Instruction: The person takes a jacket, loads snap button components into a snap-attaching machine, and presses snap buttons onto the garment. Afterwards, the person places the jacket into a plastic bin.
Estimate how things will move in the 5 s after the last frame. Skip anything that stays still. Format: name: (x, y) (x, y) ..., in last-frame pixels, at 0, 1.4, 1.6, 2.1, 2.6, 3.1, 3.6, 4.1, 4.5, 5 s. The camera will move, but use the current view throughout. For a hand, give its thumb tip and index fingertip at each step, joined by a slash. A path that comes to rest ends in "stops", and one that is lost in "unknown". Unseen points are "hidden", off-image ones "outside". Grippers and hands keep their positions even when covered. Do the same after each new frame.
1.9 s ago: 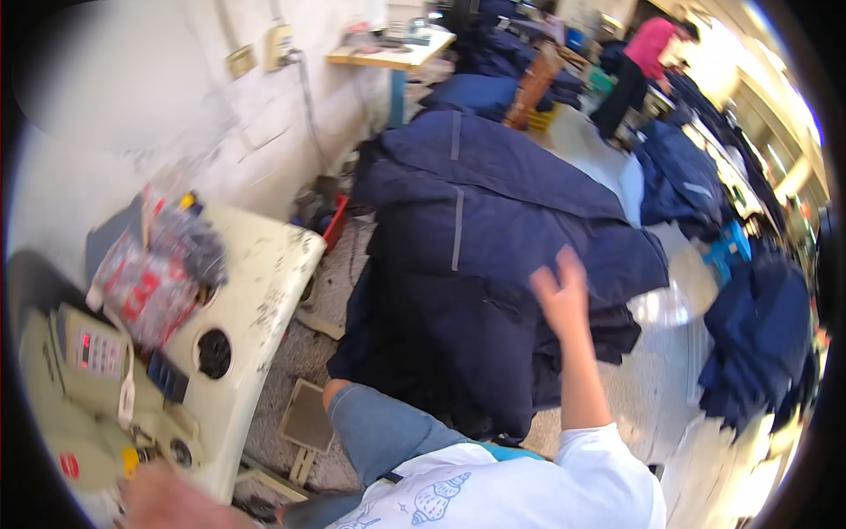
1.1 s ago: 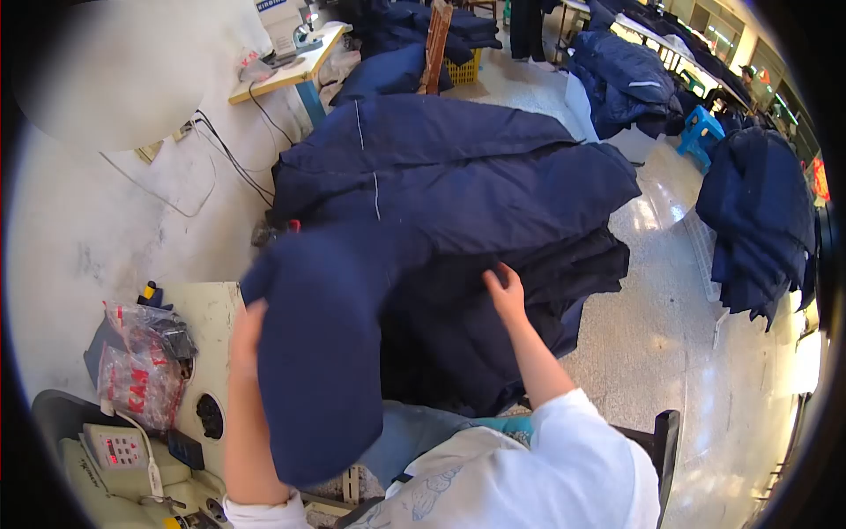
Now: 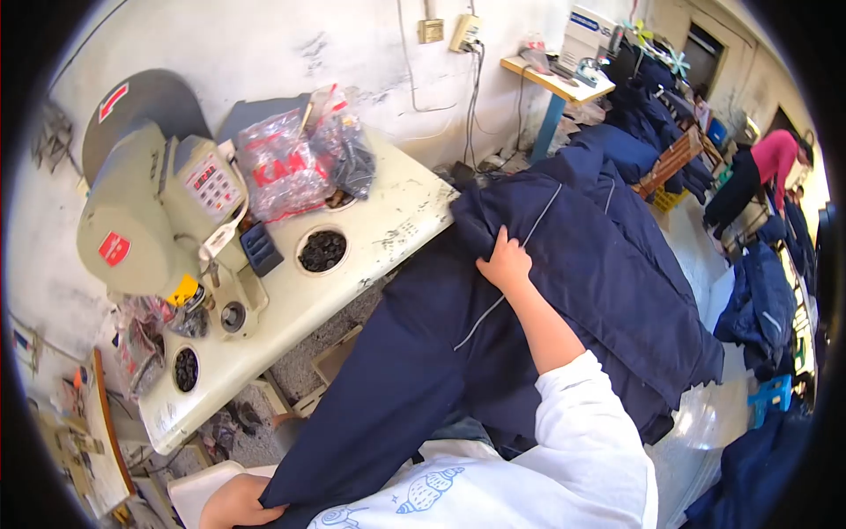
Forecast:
navy blue jacket: (456, 317) (328, 466) (329, 446) (323, 470) (399, 419) (400, 354) (419, 332) (411, 334) (401, 360) (351, 436)
black power cable: hidden hidden hidden (384, 299) (406, 292) (460, 222) (495, 162) (466, 222) hidden hidden
left hand: (286, 512)/(285, 501) outside outside/(285, 519) (218, 516)/(215, 501) (335, 450)/(339, 431) (350, 355)/(348, 342) (361, 333)/(359, 324) (357, 334)/(355, 326) (354, 374)/(357, 358) (324, 441)/(323, 439)
right hand: (479, 263)/(504, 235) (331, 369)/(310, 361) (345, 349)/(335, 341) (339, 446)/(330, 447) (388, 326)/(390, 338) (399, 305)/(399, 306) (488, 162)/(498, 152) (438, 229)/(434, 229) (431, 275)/(427, 277) (347, 401)/(356, 403)

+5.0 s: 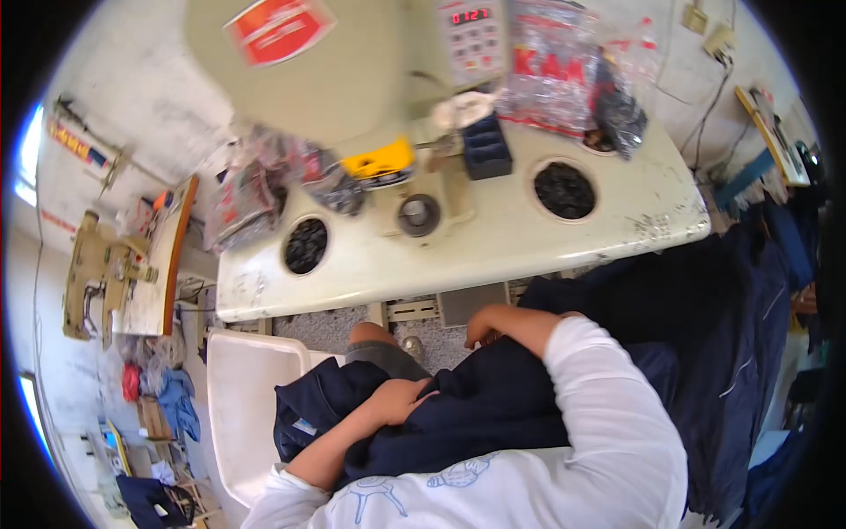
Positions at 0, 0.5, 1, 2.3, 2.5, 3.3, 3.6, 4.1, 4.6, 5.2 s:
navy blue jacket: (469, 403) (419, 436) (361, 421) (467, 364) (457, 360) (483, 366) (483, 366) (483, 366) (483, 366) (436, 393)
small black snap button part: hidden hidden hidden hidden (287, 266) (388, 207) (409, 206) hidden hidden hidden
small black snap button part: hidden hidden hidden hidden hidden hidden (561, 173) (410, 203) hidden hidden
left hand: (437, 396)/(432, 387) (396, 407)/(393, 395) (404, 374)/(414, 367) (405, 339)/(384, 329) (297, 267)/(285, 255) (390, 214)/(386, 202) (411, 217)/(404, 203) (332, 240)/(334, 230) (326, 324)/(320, 301) (367, 414)/(337, 402)
right hand: (470, 350)/(475, 353) (460, 356)/(463, 351) (448, 325)/(453, 321) (554, 331)/(553, 325) (546, 293)/(545, 300) (554, 195)/(556, 181) (563, 182)/(564, 171) (416, 197)/(413, 194) (434, 184)/(431, 179) (392, 376)/(358, 357)

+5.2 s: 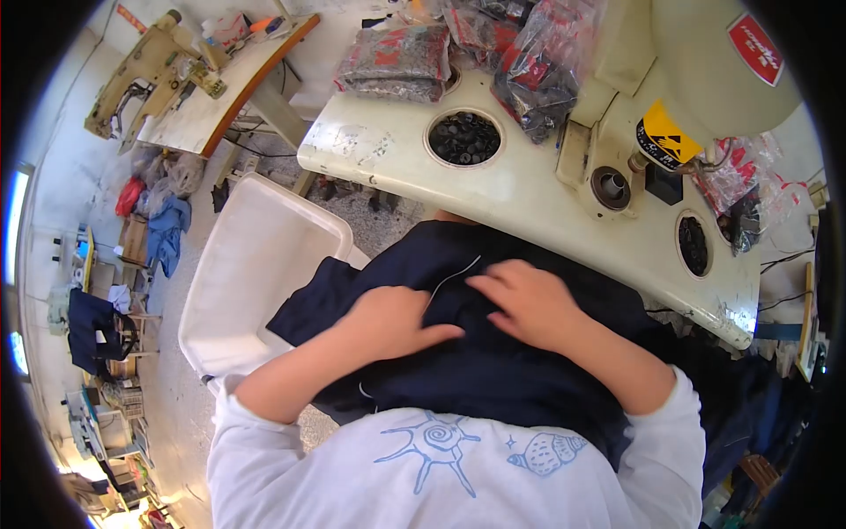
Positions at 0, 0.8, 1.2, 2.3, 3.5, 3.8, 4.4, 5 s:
navy blue jacket: (463, 344) (516, 336) (541, 315) (551, 309) (534, 316) stops
small black snap button part: hidden hidden hidden hidden hidden hidden (706, 234) (634, 176)
left hand: (447, 347)/(412, 317) (564, 250)/(542, 240) (599, 182)/(580, 181) (592, 168)/(578, 170) (481, 150)/(480, 148) (477, 142)/(475, 142) (620, 174)/(618, 157) (547, 136)/(543, 140)
right hand: (497, 318)/(478, 283) (614, 248)/(616, 252) (644, 201)/(644, 207) (632, 184)/(632, 186) (692, 240)/(698, 231) (695, 237)/(700, 234) (708, 239)/(710, 236) (645, 174)/(634, 172)

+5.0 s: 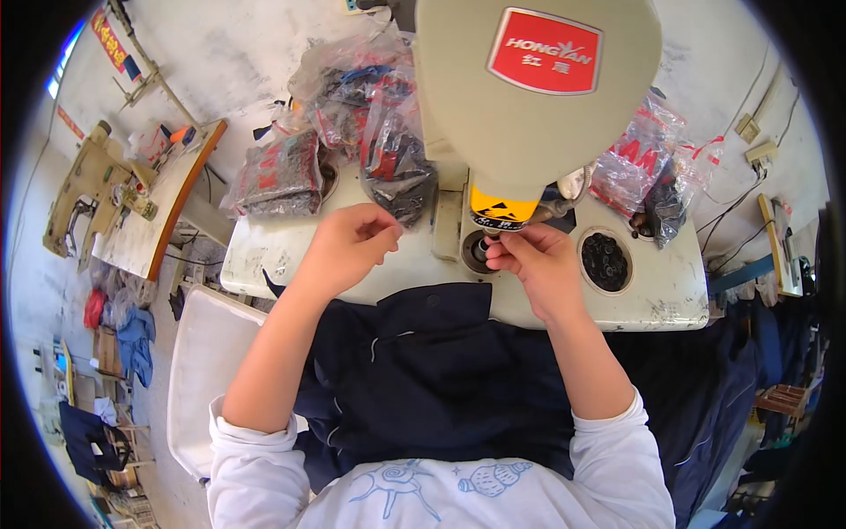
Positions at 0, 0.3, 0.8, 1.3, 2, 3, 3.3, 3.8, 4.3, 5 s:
navy blue jacket: (449, 384) (449, 384) (425, 393) (417, 402) (420, 395) (407, 412) (410, 407) (412, 408) (396, 411) (393, 399)
left hand: (396, 233)/(396, 236) (377, 258)/(377, 260) (351, 433)/(348, 380) (325, 413)/(340, 408) (342, 413)/(355, 403) (365, 345)/(367, 339) (376, 356)/(372, 348) (379, 360)/(376, 353) (386, 376)/(378, 360) (272, 356)/(272, 350)
right hand: (506, 231)/(495, 233) (513, 220)/(503, 219) (472, 340)/(470, 320) (442, 380)/(422, 348) (483, 449)/(476, 383) (415, 415)/(412, 383) (406, 348)/(396, 318) (404, 356)/(397, 345) (402, 366)/(402, 357) (400, 357)/(407, 348)

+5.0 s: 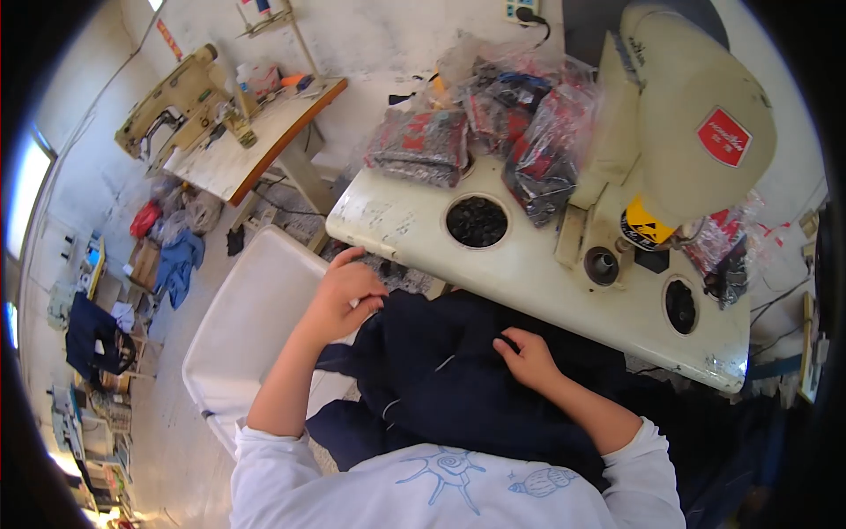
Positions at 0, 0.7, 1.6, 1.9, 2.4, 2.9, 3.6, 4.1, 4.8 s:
navy blue jacket: (469, 384) (499, 389) (532, 390) (567, 403) (579, 394) (591, 373) stops
left hand: (382, 306)/(386, 300) (405, 272)/(397, 257) (488, 274)/(481, 264) (568, 319)/(566, 311) (592, 293)/(587, 300) (600, 255)/(592, 267) stops
right hand: (495, 343)/(500, 338) (525, 455)/(537, 422) (690, 418)/(687, 387) (717, 386)/(714, 370) (620, 308)/(622, 304) (623, 264)/(620, 269) (620, 260)/(616, 264) (617, 261)/(613, 268) (618, 261)/(615, 272)

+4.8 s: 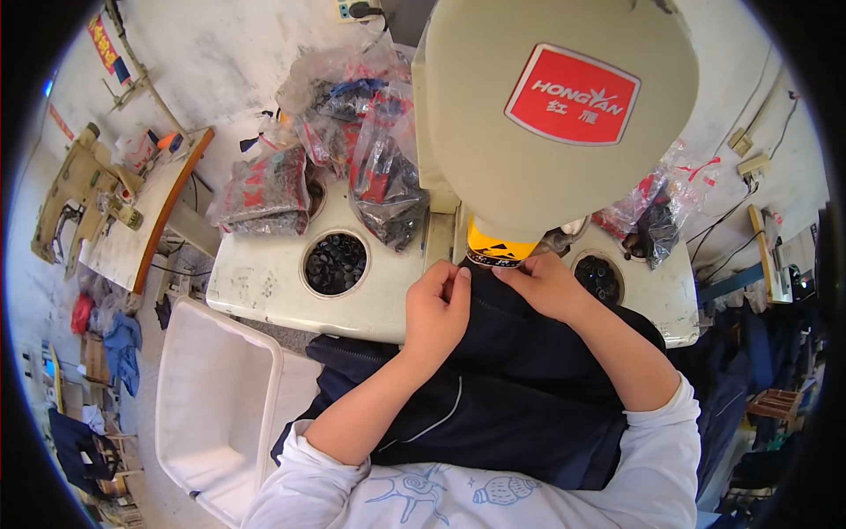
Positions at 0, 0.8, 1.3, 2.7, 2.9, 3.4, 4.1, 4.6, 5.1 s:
navy blue jacket: (502, 381) (486, 393) (486, 393) (489, 397) (488, 396) (484, 402) (487, 378) stops
small black snap button part: hidden hidden (605, 275) (499, 267) hidden hidden hidden hidden hidden
left hand: (464, 271)/(461, 285) (341, 261)/(341, 254) (345, 243)/(344, 238) (426, 273)/(433, 285) (441, 317)/(439, 321) (440, 321)/(438, 316) (448, 262)/(439, 258) stops
right hand: (496, 269)/(499, 278) (603, 286)/(605, 276) (607, 282)/(609, 278) (501, 264)/(495, 264) (507, 270)/(506, 271) (511, 345)/(515, 335) (497, 271)/(495, 263) stops

